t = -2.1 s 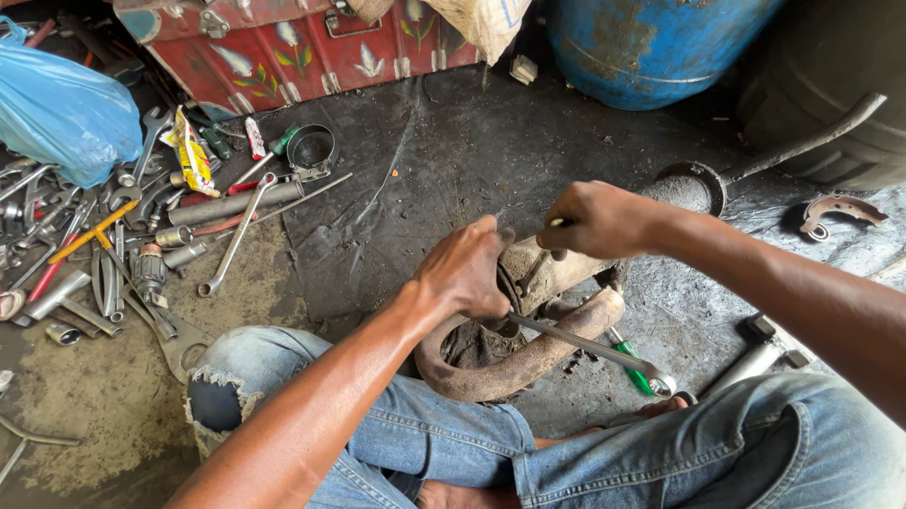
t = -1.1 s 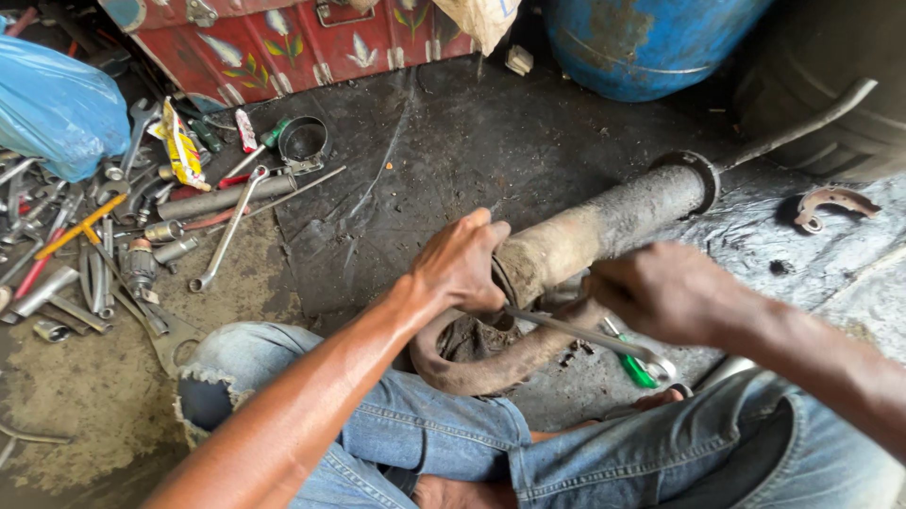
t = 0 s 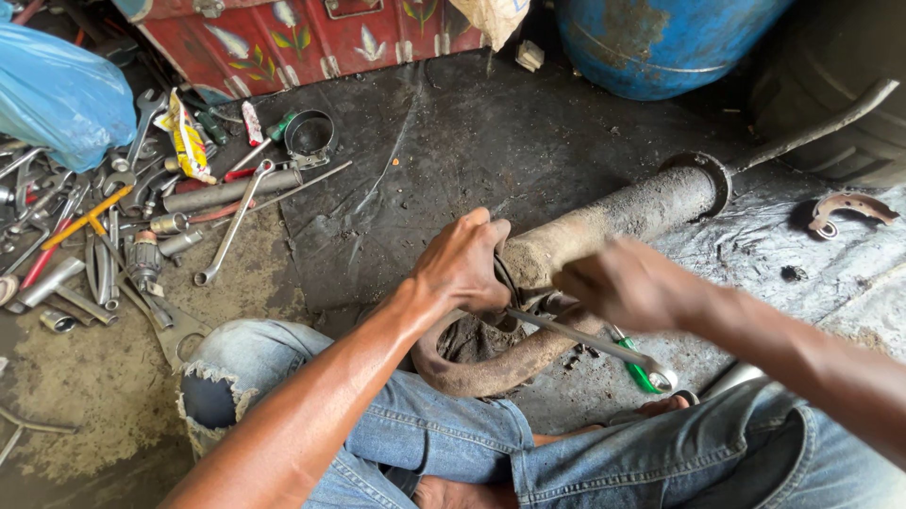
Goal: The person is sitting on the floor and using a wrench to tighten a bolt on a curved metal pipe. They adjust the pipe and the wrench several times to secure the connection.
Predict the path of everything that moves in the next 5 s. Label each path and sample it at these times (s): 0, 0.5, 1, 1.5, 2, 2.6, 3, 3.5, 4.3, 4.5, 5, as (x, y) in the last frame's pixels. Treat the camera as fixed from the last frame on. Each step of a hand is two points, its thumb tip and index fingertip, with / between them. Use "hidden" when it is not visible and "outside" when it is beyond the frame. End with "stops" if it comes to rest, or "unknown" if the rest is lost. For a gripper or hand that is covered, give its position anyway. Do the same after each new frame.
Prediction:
rusty curved exhaust pipe: (552, 252) (553, 257) (558, 271) (546, 256) (559, 264) (553, 254) (555, 252) (558, 264) (558, 266) (557, 263) (554, 258)
small open-end spanner: (542, 293) (554, 277) (535, 271) (549, 272) (533, 263) (546, 299) (569, 272) (538, 261) (532, 260) (532, 261) (553, 308)
left hand: (487, 284)/(483, 259) (482, 294)/(494, 247) (486, 288)/(488, 264) (482, 295)/(501, 234) (486, 291)/(490, 261) (485, 285)/(486, 259) (482, 292)/(503, 234) (485, 297)/(505, 250) (484, 296)/(500, 263) (483, 295)/(500, 260) (480, 286)/(488, 262)
right hand: (555, 278)/(570, 306) (575, 259)/(571, 263) (528, 244)/(528, 255) (563, 247)/(567, 259) (524, 224)/(532, 236) (553, 293)/(570, 310) (585, 264)/(585, 272) (526, 229)/(549, 249) (514, 222)/(523, 244) (512, 222)/(533, 244) (568, 326)/(590, 334)

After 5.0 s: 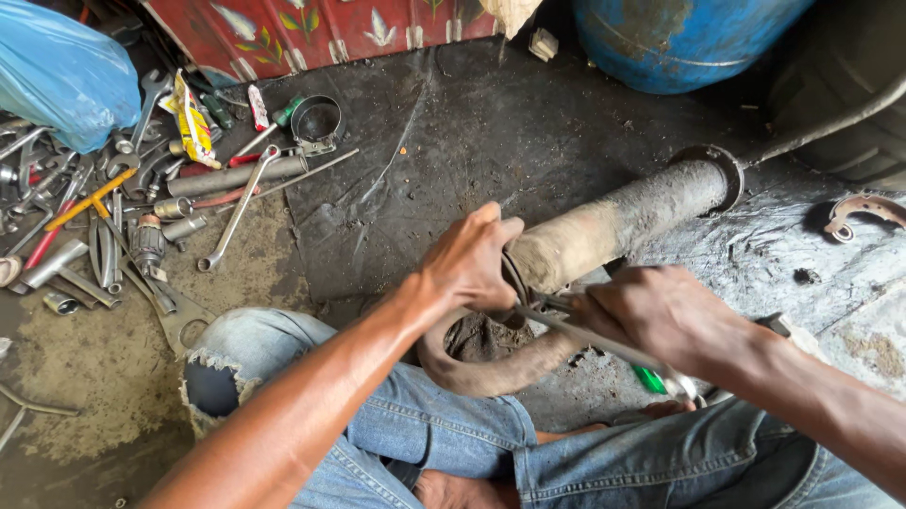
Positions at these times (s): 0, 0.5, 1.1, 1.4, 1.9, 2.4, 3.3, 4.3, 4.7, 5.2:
rusty curved exhaust pipe: (559, 250) (564, 248) (548, 256) (555, 263) (542, 268) (556, 244) (553, 261) (555, 241) (556, 246) (558, 250)
long ring wrench: (602, 344) (609, 337) (592, 342) (592, 344) (591, 329) (593, 316) (600, 326) (608, 326) (597, 317) (593, 366)
small open-end spanner: (558, 301) (598, 232) (543, 253) (533, 252) (529, 263) (554, 286) (534, 257) (626, 205) (608, 282) (563, 304)
left hand: (483, 277)/(492, 253) (497, 286)/(503, 258) (496, 288)/(495, 250) (494, 288)/(495, 251) (490, 284)/(492, 251) (484, 286)/(490, 245) (495, 287)/(496, 248) (490, 291)/(494, 256) (488, 289)/(494, 255) (505, 304)/(503, 261)
right hand: (573, 320)/(594, 328) (610, 228)/(610, 225) (553, 208)/(553, 220) (526, 205)/(532, 220) (540, 222)/(544, 240) (586, 290)/(584, 282) (535, 216)/(542, 230) (655, 235)/(651, 225) (667, 311)/(632, 273) (551, 341)/(562, 344)

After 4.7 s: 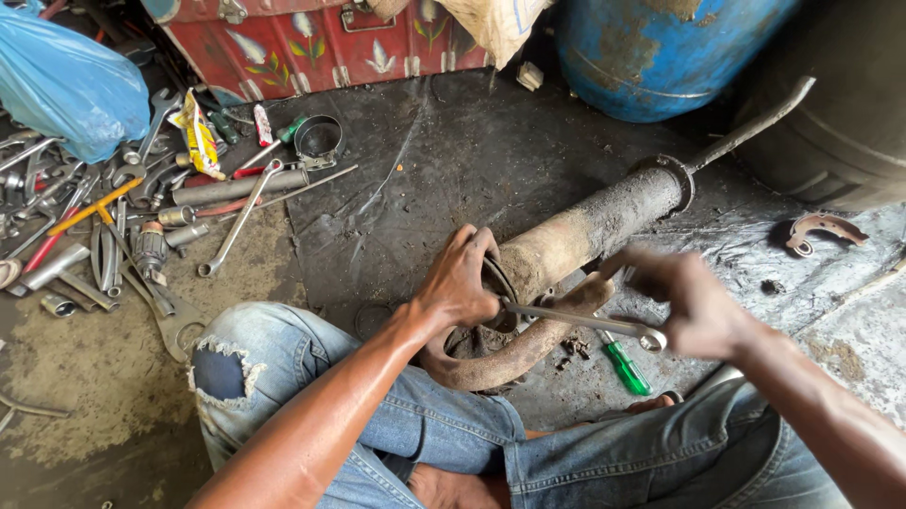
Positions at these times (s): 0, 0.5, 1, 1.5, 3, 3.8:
rusty curved exhaust pipe: (545, 256) (547, 259) (548, 260) (545, 255) (538, 244) (524, 270)
long ring wrench: (583, 321) (580, 358) (583, 336) (594, 347) (552, 314) (556, 320)
small open-end spanner: (592, 283) (552, 302) (550, 301) (609, 224) (530, 280) (513, 260)
left hand: (482, 295)/(488, 263) (499, 308)/(496, 269) (502, 308)/(496, 269) (501, 311)/(496, 267) (492, 299)/(483, 258) (486, 300)/(481, 262)
right hand: (644, 308)/(613, 274) (542, 335)/(552, 339) (548, 332)/(548, 334) (603, 200)/(589, 201) (539, 264)/(539, 279) (517, 225)/(520, 239)

